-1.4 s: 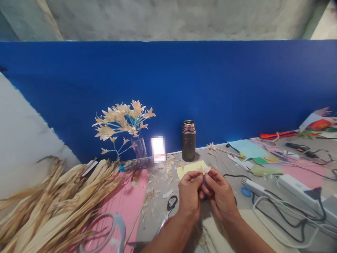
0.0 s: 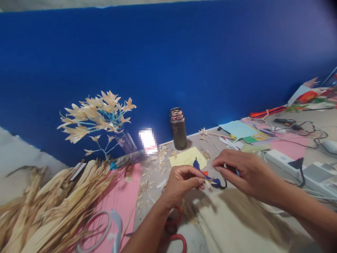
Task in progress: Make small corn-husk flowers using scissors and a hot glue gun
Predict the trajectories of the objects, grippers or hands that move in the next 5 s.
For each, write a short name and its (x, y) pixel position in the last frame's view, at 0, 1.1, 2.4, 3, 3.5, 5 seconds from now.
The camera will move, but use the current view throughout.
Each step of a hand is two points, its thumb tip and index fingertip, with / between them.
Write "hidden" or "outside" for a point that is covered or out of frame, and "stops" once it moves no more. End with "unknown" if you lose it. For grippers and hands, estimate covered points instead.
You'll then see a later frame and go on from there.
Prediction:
small corn-husk flower: (209, 183) (212, 188) (194, 170) (198, 177) (202, 180) (203, 181)
left hand: (206, 180)/(205, 179) (212, 183)/(209, 183) (196, 173)/(193, 169) (198, 179)/(196, 178) (201, 178)/(198, 176) (202, 178)/(201, 179)
right hand: (218, 167)/(214, 172) (221, 181)/(218, 187) (198, 169)/(195, 167) (199, 172)/(199, 177) (203, 171)/(204, 181) (207, 173)/(205, 183)

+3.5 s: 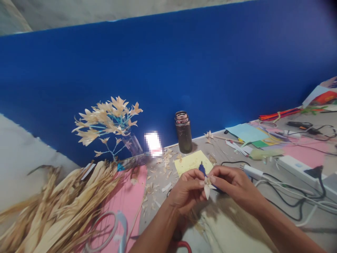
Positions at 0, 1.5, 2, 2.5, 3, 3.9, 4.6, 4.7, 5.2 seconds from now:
small corn-husk flower: (207, 186) (209, 187) (202, 179) (198, 175) (193, 177) (184, 185) (185, 189) (185, 189) (183, 186)
left hand: (207, 184)/(204, 181) (208, 184)/(207, 184) (205, 182)/(200, 178) (202, 176)/(197, 174) (195, 177)/(191, 177) (184, 182)/(183, 185) (185, 186)/(188, 190) (185, 186)/(188, 188) (183, 183)/(184, 186)
right hand: (209, 177)/(210, 187) (213, 179)/(212, 189) (211, 176)/(206, 178) (204, 179)/(203, 184) (192, 178)/(196, 182) (180, 184)/(187, 189) (188, 181)/(185, 186) (188, 180)/(189, 188) (187, 179)/(187, 186)

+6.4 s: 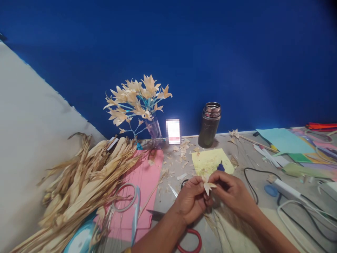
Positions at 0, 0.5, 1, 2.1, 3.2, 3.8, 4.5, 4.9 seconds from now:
small corn-husk flower: (208, 186) (210, 190) (212, 188) (213, 184) (221, 177) (215, 179) (213, 184) (207, 186)
left hand: (208, 186)/(206, 183) (210, 190)/(206, 190) (211, 188)/(208, 188) (209, 186)/(207, 185) (219, 202)/(213, 197) (209, 184)/(207, 184) (211, 186)/(212, 185) (216, 191)/(212, 200)
right hand: (211, 185)/(211, 189) (208, 190)/(211, 191) (209, 189)/(211, 189) (211, 187)/(212, 186) (216, 180)/(218, 181) (214, 182)/(215, 182) (213, 184)/(218, 181) (212, 187)/(219, 186)

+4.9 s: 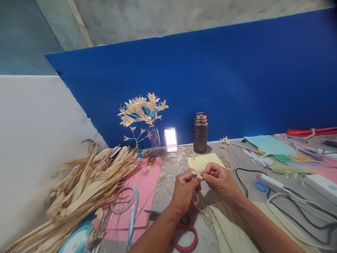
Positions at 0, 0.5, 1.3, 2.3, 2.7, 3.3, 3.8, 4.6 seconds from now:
small corn-husk flower: (197, 174) (205, 178) (201, 178) (195, 188) (195, 186) stops
left hand: (204, 177)/(203, 187) (203, 179)/(205, 181) (198, 179)/(201, 184) (193, 189)/(192, 191) stops
right hand: (201, 173)/(208, 176) (201, 178)/(206, 178) (204, 170)/(205, 177) (195, 182)/(200, 187) (195, 181)/(201, 189) (195, 179)/(199, 187) (193, 180)/(200, 188) (195, 181)/(195, 184)

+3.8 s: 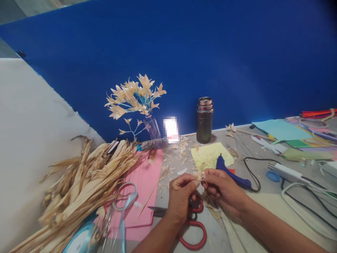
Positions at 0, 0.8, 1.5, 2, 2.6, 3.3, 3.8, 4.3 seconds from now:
small corn-husk flower: (201, 179) (201, 181) (201, 181) (197, 179) (182, 169) (177, 166) (163, 158) (164, 158)
left hand: (199, 181)/(198, 186) (200, 183)/(197, 186) (202, 184)/(197, 185) (197, 184)/(191, 182) (185, 174)/(182, 174) (177, 171)/(176, 173) (166, 163)/(165, 163) (167, 163)/(166, 163)
right hand: (200, 176)/(207, 184) (202, 177)/(202, 179) (200, 177)/(204, 181) (200, 175)/(203, 182) (200, 177)/(203, 183) (204, 167)/(209, 175) (187, 146)/(188, 142) unknown

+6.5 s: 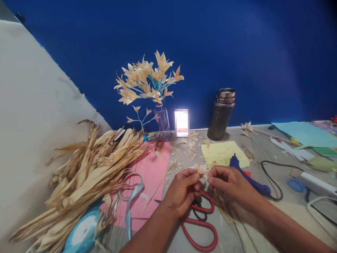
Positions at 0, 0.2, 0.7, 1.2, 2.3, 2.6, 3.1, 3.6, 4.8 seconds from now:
small corn-husk flower: (201, 171) (202, 172) (196, 167) (206, 141) (218, 140) (217, 140) (217, 140) (216, 141) (249, 166)
blue hot glue gun: (242, 173) (242, 173) (237, 171) (238, 172) (255, 159) (254, 159) (253, 159) (251, 159) (246, 174)
left hand: (202, 176)/(196, 174) (204, 176)/(197, 175) (201, 166)/(193, 165) (208, 137)/(203, 138) (221, 144)/(215, 145) (220, 145)/(214, 145) (220, 145)/(214, 145) (220, 145)/(213, 145) (252, 166)/(244, 164)
right hand: (208, 180)/(210, 185) (208, 181)/(211, 186) (234, 172)/(237, 173) (244, 180)/(243, 174) (253, 165)/(244, 173) (254, 165)/(246, 174) (253, 165)/(247, 173) (251, 164)/(243, 167) (251, 170)/(251, 175)

